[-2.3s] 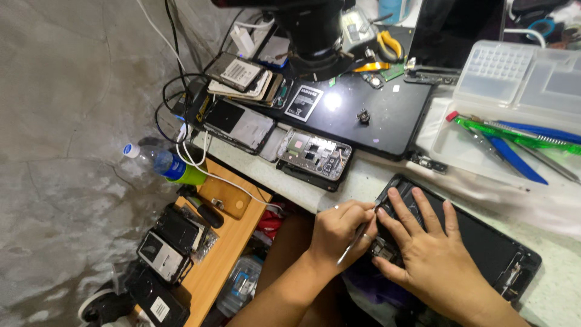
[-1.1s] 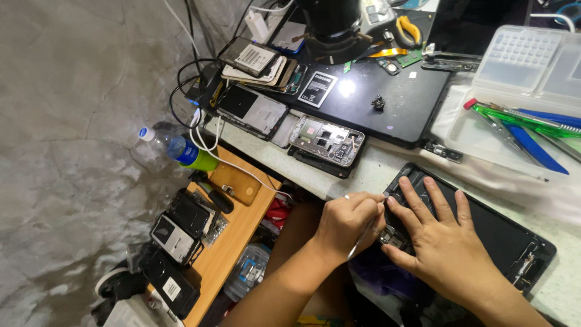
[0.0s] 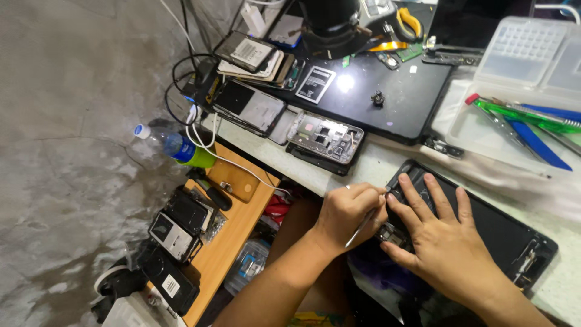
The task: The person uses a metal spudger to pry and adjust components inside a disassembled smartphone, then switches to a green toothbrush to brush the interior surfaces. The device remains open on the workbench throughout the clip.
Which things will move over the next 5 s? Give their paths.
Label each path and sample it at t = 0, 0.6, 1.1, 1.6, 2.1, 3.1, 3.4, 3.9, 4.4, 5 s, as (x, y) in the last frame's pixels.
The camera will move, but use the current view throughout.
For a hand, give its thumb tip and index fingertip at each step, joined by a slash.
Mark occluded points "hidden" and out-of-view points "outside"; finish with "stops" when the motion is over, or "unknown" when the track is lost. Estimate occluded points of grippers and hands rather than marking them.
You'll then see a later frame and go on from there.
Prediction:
metal spudger: (364, 223) (366, 213) (370, 221) (358, 223) (364, 224) (370, 220) (363, 215) (371, 213) (369, 216) (376, 203)
left hand: (386, 200)/(381, 200) (386, 200)/(384, 192) (388, 196)/(382, 197) (383, 201)/(373, 201) (384, 205)/(378, 203) (387, 198)/(381, 200) (385, 197)/(378, 198) (391, 197)/(388, 191) (390, 195)/(390, 187) (394, 188)/(391, 183)

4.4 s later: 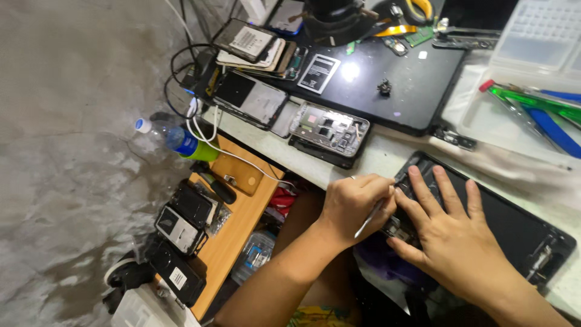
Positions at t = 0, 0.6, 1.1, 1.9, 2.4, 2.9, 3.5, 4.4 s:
opened black tablet: (474, 227) (473, 228) (474, 228) (473, 229) (467, 235) stops
metal spudger: (374, 213) (381, 199) (385, 197) (389, 193) (378, 217) (383, 213) (375, 226) (380, 199)
left hand: (397, 191)/(396, 182) (400, 183)/(397, 178) (405, 180)/(398, 179) (409, 175)/(406, 168) (398, 190)/(392, 192) (394, 195)/(389, 194) (398, 188)/(390, 193) (400, 185)/(395, 182)
right hand: (393, 243)/(396, 186) (390, 244)/(401, 192) (393, 245)/(404, 193) (392, 243)/(404, 195) (394, 258)/(401, 202) (394, 261)/(398, 208) (392, 259)/(398, 205) (393, 262)/(400, 214)

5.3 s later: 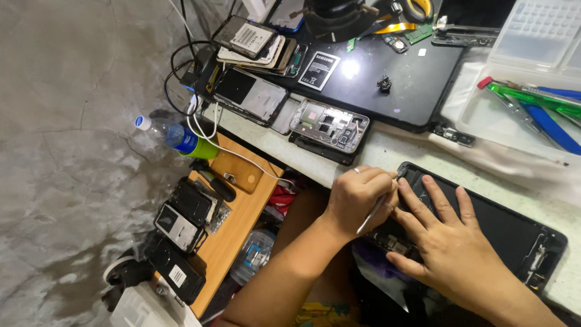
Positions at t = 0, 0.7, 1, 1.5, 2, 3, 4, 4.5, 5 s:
opened black tablet: (464, 233) (463, 232) (465, 234) (464, 235) (464, 237) (466, 234) (471, 246) (471, 244) (473, 233)
metal spudger: (376, 208) (377, 210) (379, 208) (366, 229) (370, 219) (369, 229) (466, 173) (528, 137) (528, 137)
green toothbrush: (542, 102) (542, 102) (542, 102) (542, 102) (542, 102) (542, 102) outside outside (365, 145)
left hand: (399, 182)/(396, 181) (398, 181)/(394, 181) (399, 182)/(396, 181) (385, 206)/(381, 202) (391, 192)/(387, 191) (389, 197)/(399, 178) outside outside (379, 145)/(374, 132)
right hand: (390, 257)/(395, 205) (391, 255)/(396, 202) (392, 256)/(396, 204) (391, 259)/(392, 204) (392, 261)/(394, 207) (404, 263)/(409, 204) (402, 260)/(420, 206) (401, 257)/(420, 201) (402, 252)/(419, 202)

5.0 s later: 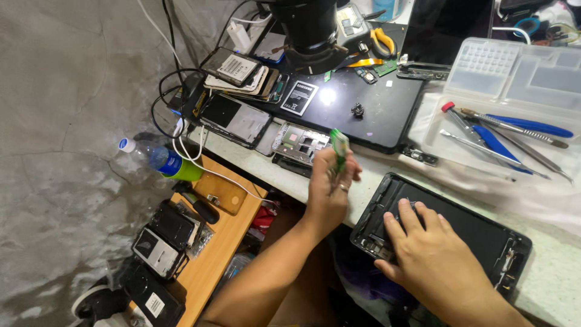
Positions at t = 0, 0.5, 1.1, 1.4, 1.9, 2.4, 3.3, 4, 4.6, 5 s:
green toothbrush: (338, 159) (350, 182) (341, 183) (349, 190) (327, 227) (340, 201) (326, 172) (313, 193) (310, 234) (326, 211)
left hand: (352, 161)/(348, 150) (348, 189)/(362, 171) (347, 187)/(358, 173) (347, 191)/(355, 181) (319, 253)/(338, 228) (337, 219)/(352, 202) (325, 190)/(333, 173) (309, 216)/(322, 196) (303, 256)/(317, 235) (319, 231)/(333, 212)
right hand: (379, 262)/(392, 214) (379, 264)/(393, 216) (377, 264)/(390, 213) (380, 261)/(392, 213) (382, 261)/(396, 212) (380, 259)/(393, 211) (391, 175)/(393, 164) (394, 175)/(400, 173) (403, 163)/(413, 164) (404, 179)/(409, 186)

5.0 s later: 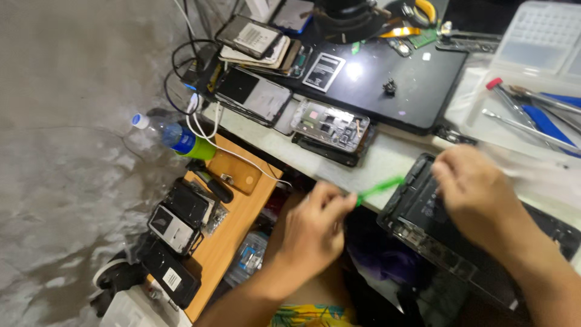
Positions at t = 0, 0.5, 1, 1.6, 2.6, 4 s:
green toothbrush: (360, 198) (391, 171) (349, 236) (346, 221) (348, 221) hidden
left hand: (340, 218)/(356, 198) (373, 187)/(386, 174) (325, 257)/(343, 238) (328, 237)/(335, 225) (329, 237)/(339, 227) (331, 228)/(331, 223)
right hand: (435, 165)/(439, 172) (400, 251)/(388, 225) (392, 241)/(409, 201) (395, 242)/(409, 201) (399, 245)/(415, 202) (479, 203)/(480, 184)

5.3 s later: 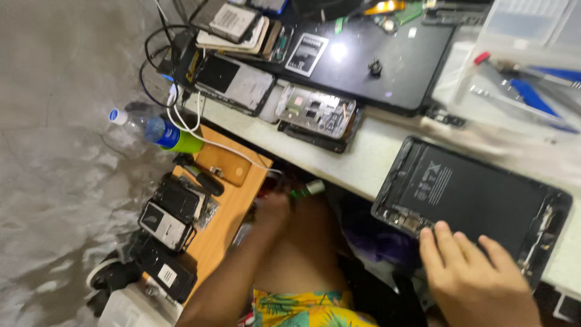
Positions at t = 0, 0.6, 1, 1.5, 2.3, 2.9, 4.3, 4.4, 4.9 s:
opened black tablet: (470, 211) (431, 224) (450, 219) (465, 234) (460, 233) stops
metal spudger: (527, 110) (527, 110) (527, 110) (527, 110) (527, 110) (556, 133) (326, 242) (325, 250) (334, 261)
green toothbrush: (292, 193) (332, 199) (353, 231) (375, 227) (376, 161) stops
left hand: (291, 211)/(291, 208) (350, 206)/(345, 215) (373, 246)/(370, 248) (375, 244)/(367, 230) (466, 141)/(467, 138) (519, 108)/(508, 112) (352, 235)/(353, 226) (350, 234)/(347, 227) (357, 243)/(352, 237)
right hand: (439, 260)/(436, 231) (417, 286)/(418, 264) (466, 271)/(456, 250) (427, 247)/(455, 186) (427, 241)/(451, 184) (423, 239)/(451, 182) (410, 243)/(424, 183) (411, 241)/(427, 184) (415, 239)/(433, 183)

